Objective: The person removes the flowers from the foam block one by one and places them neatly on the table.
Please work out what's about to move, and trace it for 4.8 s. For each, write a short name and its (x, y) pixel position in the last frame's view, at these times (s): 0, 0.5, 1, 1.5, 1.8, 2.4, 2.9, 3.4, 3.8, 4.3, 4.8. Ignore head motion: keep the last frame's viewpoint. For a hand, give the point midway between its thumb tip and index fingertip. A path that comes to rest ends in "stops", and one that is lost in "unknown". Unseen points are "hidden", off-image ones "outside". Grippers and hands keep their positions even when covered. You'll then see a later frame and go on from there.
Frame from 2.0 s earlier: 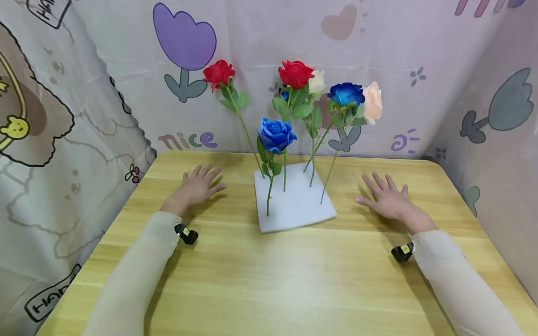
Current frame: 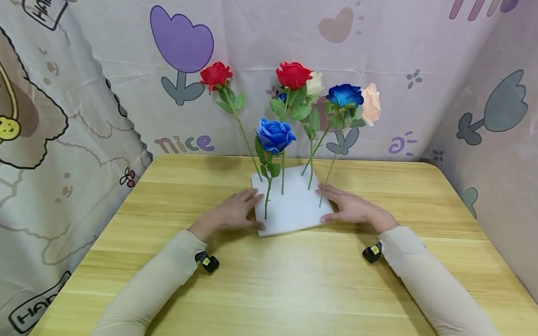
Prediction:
white foam block: (292, 202) (294, 203) (296, 207) (296, 211) (295, 216) stops
dark blue rose with thin stem: (343, 119) (347, 122) (359, 129) (365, 135) (367, 140) (367, 140) (367, 140) (367, 140) (368, 141) (366, 142) (364, 143)
white rose: (314, 112) (316, 114) (326, 119) (332, 123) (334, 127) stops
left hand: (258, 210) (260, 214) (262, 218) (261, 222) stops

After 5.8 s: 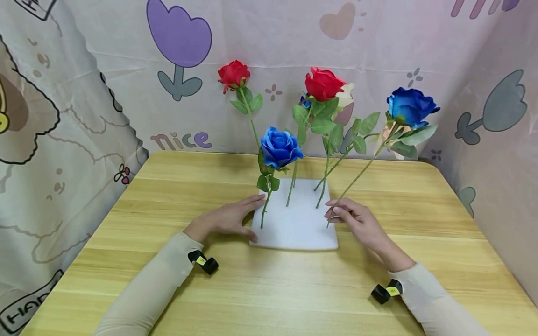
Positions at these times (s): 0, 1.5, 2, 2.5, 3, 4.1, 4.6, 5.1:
dark blue rose with thin stem: (396, 132) (430, 116) (449, 118) (424, 135) (394, 153) (347, 168) (339, 173) (329, 172)
right hand: (328, 209) (361, 204) (379, 205) (383, 215) (375, 220) (345, 228) (340, 231) (338, 226)

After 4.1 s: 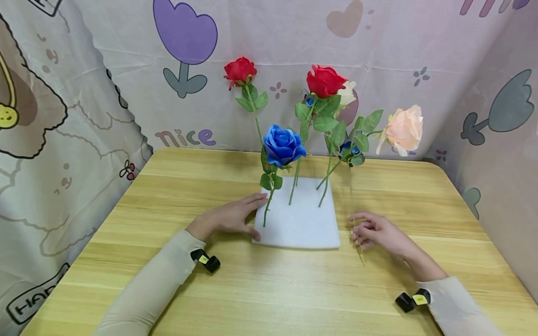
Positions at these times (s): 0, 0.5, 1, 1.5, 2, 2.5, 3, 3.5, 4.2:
dark blue rose with thin stem: (351, 166) (343, 171) (333, 171) (336, 172) (332, 173) stops
right hand: (348, 226) (344, 229) (341, 224) (334, 226) (335, 224) (335, 220) (327, 211) (325, 195) (320, 191)

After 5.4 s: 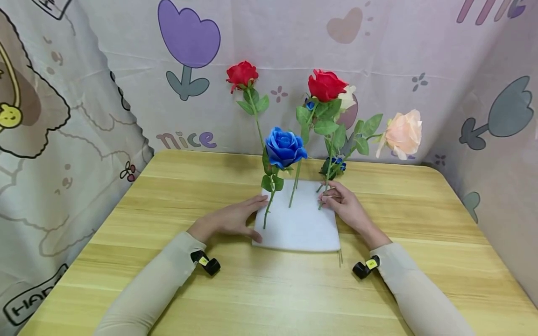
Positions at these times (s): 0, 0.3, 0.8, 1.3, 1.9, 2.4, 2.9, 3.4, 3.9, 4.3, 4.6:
white rose: (338, 127) (339, 128) (338, 128) (340, 127) (342, 125) (348, 123) (356, 123) (364, 115) (366, 110) (358, 109) (365, 107)
right hand: (319, 191) (319, 190) (319, 191) (319, 190) (321, 190) (323, 189) (325, 187) (332, 182) (333, 183) (335, 186) (341, 189)

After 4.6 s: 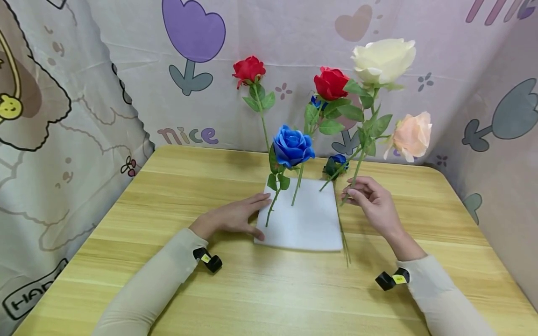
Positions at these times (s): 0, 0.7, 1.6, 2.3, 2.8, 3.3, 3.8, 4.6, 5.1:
white rose: (372, 106) (397, 100) (473, 94) (474, 117) (433, 139) (400, 161) (378, 175) (362, 190) (356, 195)
right hand: (346, 188) (365, 191) (406, 195) (413, 207) (400, 217) (389, 228) (376, 238) (362, 251) (358, 248)

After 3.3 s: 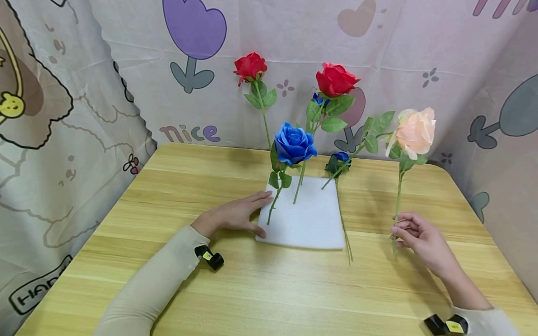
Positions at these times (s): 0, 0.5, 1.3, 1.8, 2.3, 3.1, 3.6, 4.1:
white rose: (403, 159) (381, 173) (365, 188) (358, 193) (361, 184) (352, 190) stops
right hand: (392, 227) (378, 237) (365, 249) (360, 246) (364, 232) (352, 236) (351, 241) (353, 236)

